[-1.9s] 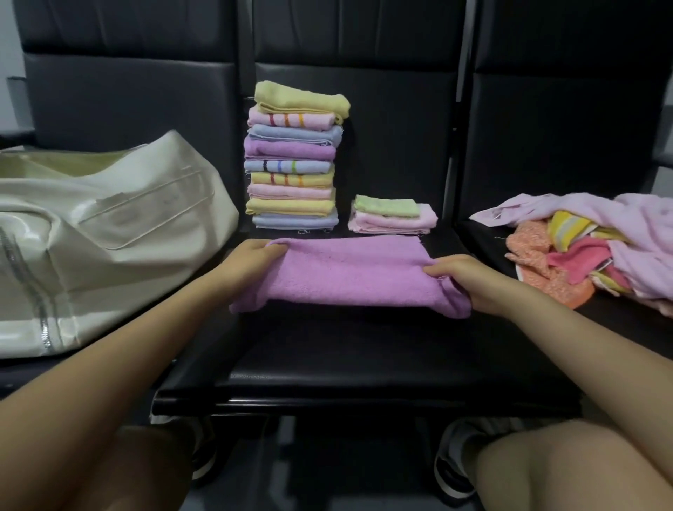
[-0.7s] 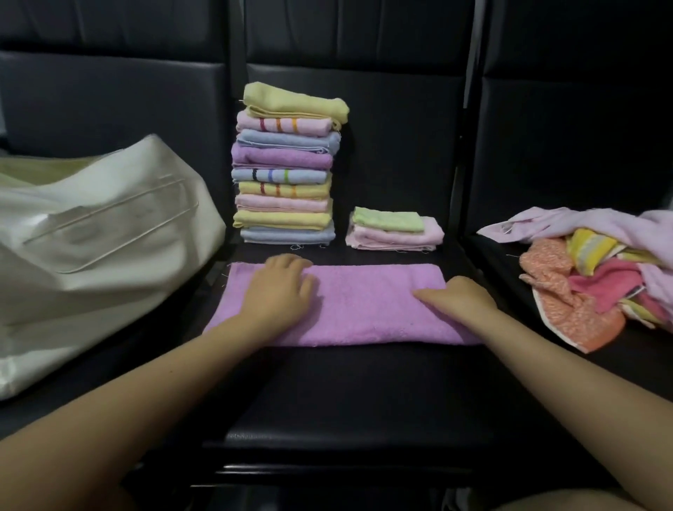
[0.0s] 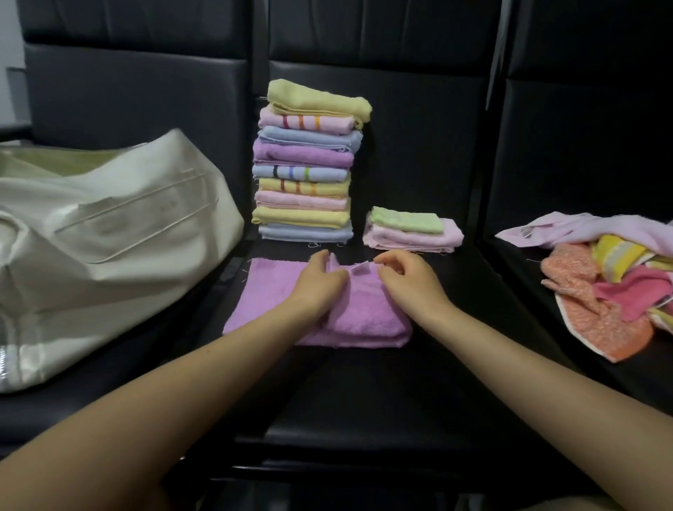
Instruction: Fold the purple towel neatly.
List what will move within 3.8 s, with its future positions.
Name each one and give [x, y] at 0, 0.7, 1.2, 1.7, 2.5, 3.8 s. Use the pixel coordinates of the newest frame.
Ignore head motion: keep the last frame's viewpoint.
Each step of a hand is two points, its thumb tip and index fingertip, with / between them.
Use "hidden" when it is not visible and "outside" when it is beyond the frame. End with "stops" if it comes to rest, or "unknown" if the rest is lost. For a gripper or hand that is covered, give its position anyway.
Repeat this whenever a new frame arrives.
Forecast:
purple towel: [328, 303] [326, 304] [359, 309] [336, 301] [345, 296] [394, 263]
left hand: [342, 272]/[334, 250] [324, 285]/[322, 268] [320, 256]/[345, 278] [316, 278]/[319, 257] [322, 281]/[312, 247] [354, 259]/[343, 244]
right hand: [383, 265]/[376, 259] [359, 289]/[386, 309] [375, 257]/[363, 273] [352, 281]/[361, 262] [348, 291]/[348, 288] [431, 269]/[432, 260]

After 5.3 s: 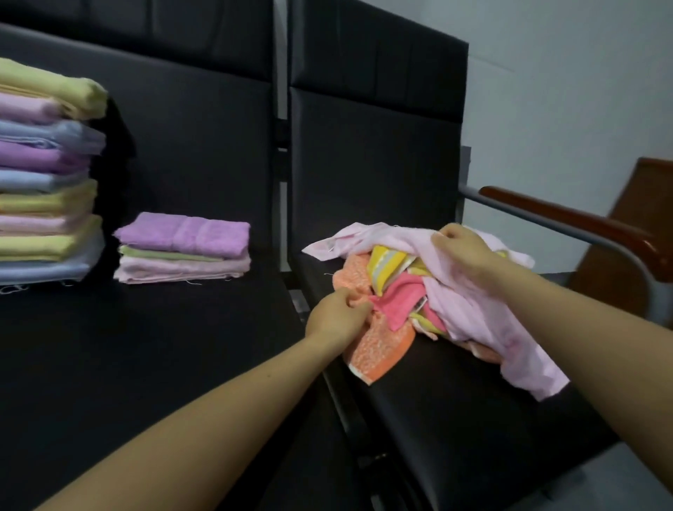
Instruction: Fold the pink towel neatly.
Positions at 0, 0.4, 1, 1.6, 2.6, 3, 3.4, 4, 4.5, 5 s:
light pink towel: [431, 251] [452, 174] [99, 87] outside outside outside outside outside outside outside
left hand: [368, 302]/[368, 302] [359, 247]/[360, 271] outside outside outside outside outside outside outside outside
right hand: [436, 233]/[434, 241] [488, 79]/[472, 81] outside [88, 221]/[69, 221] [153, 293]/[148, 294] [146, 332]/[150, 353] [220, 265]/[200, 252] [173, 307]/[154, 308] [228, 362]/[233, 380] outside

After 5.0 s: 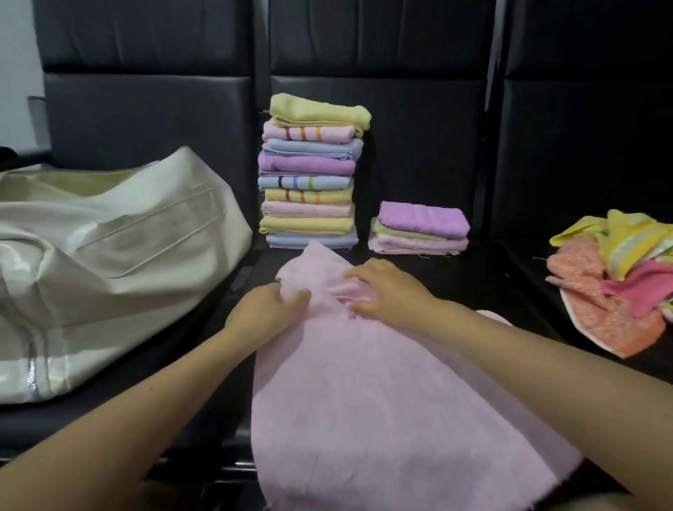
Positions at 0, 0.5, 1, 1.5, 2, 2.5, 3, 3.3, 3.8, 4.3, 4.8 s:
light pink towel: [368, 390] [378, 371] [389, 370] [386, 365] [391, 373] [393, 370] [392, 366] [387, 364] [387, 369] [382, 365] [381, 365]
left hand: [305, 286]/[287, 309] [281, 257]/[289, 258] [300, 263]/[306, 265] [341, 291]/[331, 288] [347, 298]/[337, 313] [336, 283]/[322, 295] [311, 280]/[297, 269] [289, 248]/[286, 247] [317, 277]/[310, 269] [290, 257]/[295, 254] [296, 250]/[291, 270]
right hand: [347, 301]/[344, 278] [459, 254]/[453, 262] [419, 254]/[421, 239] [400, 289]/[406, 280] [394, 299]/[397, 296] [477, 254]/[477, 247] [496, 263]/[489, 245] [453, 275]/[470, 292] [435, 284]/[453, 293] [456, 269]/[445, 264] [445, 263]/[455, 259]

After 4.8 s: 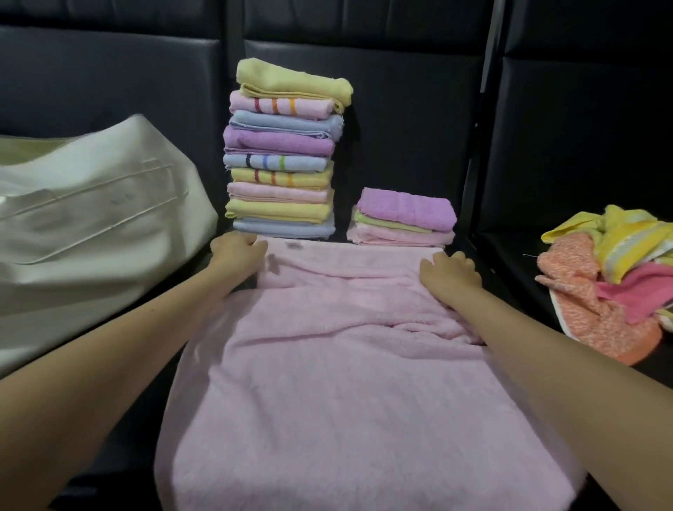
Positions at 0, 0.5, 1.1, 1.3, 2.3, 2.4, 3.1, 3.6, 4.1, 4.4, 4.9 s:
light pink towel: [352, 369] [368, 455] [349, 412] [347, 348] [346, 325] [347, 324] [341, 319] [340, 330] [371, 420] [373, 408] [335, 377]
left hand: [261, 238]/[254, 260] [333, 337]/[323, 356] [310, 319]/[296, 335] [310, 265]/[298, 272] [308, 321]/[297, 347] [306, 297]/[298, 325] [287, 276]/[253, 291] [280, 271]/[261, 294] [279, 314]/[250, 334] [268, 309]/[240, 325] [279, 270]/[257, 288]
right hand: [428, 258]/[439, 254] [402, 292]/[398, 308] [387, 323]/[397, 332] [381, 274]/[390, 282] [334, 375]/[352, 357] [326, 367]/[357, 356] [405, 283]/[414, 299] [400, 284]/[412, 304] [437, 335]/[468, 347] [462, 274]/[462, 282] [422, 283]/[428, 282]

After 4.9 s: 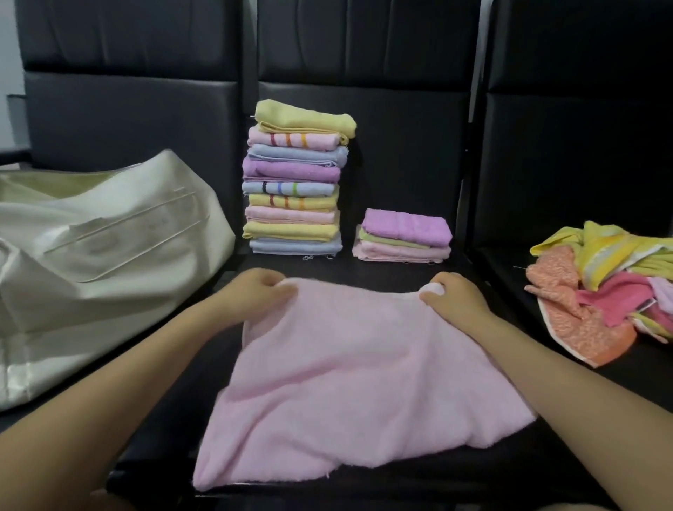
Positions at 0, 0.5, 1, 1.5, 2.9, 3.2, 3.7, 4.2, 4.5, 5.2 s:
light pink towel: [352, 374] [354, 376] [371, 375] [443, 135] [367, 357] [371, 354] [371, 354] [369, 354] [373, 358] [370, 334]
left hand: [297, 284]/[279, 300] [280, 300]/[278, 291] [274, 286]/[268, 297] [225, 12]/[245, 44] [292, 263]/[278, 241] [307, 278]/[311, 265] [299, 441]/[304, 384] [302, 478]/[315, 380] [305, 488]/[327, 395] [285, 369]/[245, 395]
right hand: [423, 294]/[428, 292] [431, 296]/[428, 293] [466, 287]/[468, 290] [583, 38]/[554, 61] [431, 263]/[434, 243] [437, 266]/[425, 256] [371, 468]/[369, 421] [371, 452]/[368, 423] [377, 432]/[376, 423] [522, 384]/[505, 385]

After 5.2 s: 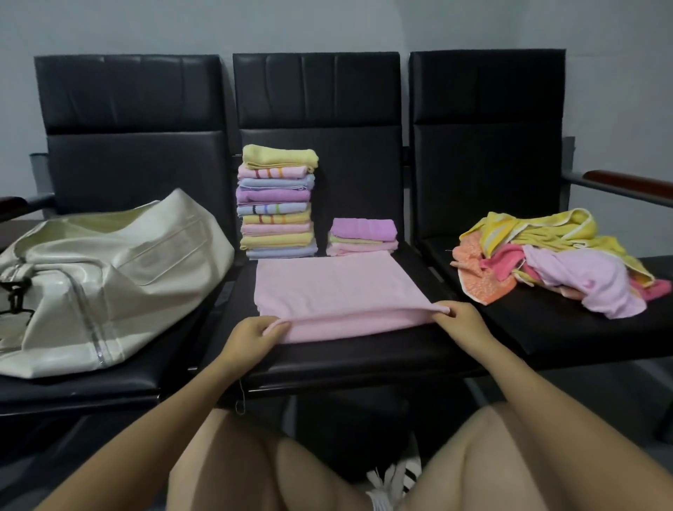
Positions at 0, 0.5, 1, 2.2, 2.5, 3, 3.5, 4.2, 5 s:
light pink towel: [339, 298] [339, 299] [341, 315] [344, 305] [343, 305] [312, 302] [318, 306] [347, 299] [326, 293]
left hand: [286, 324]/[263, 338] [274, 309]/[271, 326] [259, 294]/[266, 298] [313, 293]/[304, 283] [315, 297]/[306, 281] [302, 292]/[307, 282] [319, 276]/[314, 298] [320, 284]/[325, 284] [315, 264]/[322, 269]
right hand: [435, 316]/[426, 320] [426, 304]/[431, 316] [413, 273]/[415, 291] [398, 285]/[413, 296] [401, 284]/[405, 286] [329, 274]/[325, 273] [350, 284]/[362, 292] [366, 268]/[361, 270] [329, 272]/[334, 280]

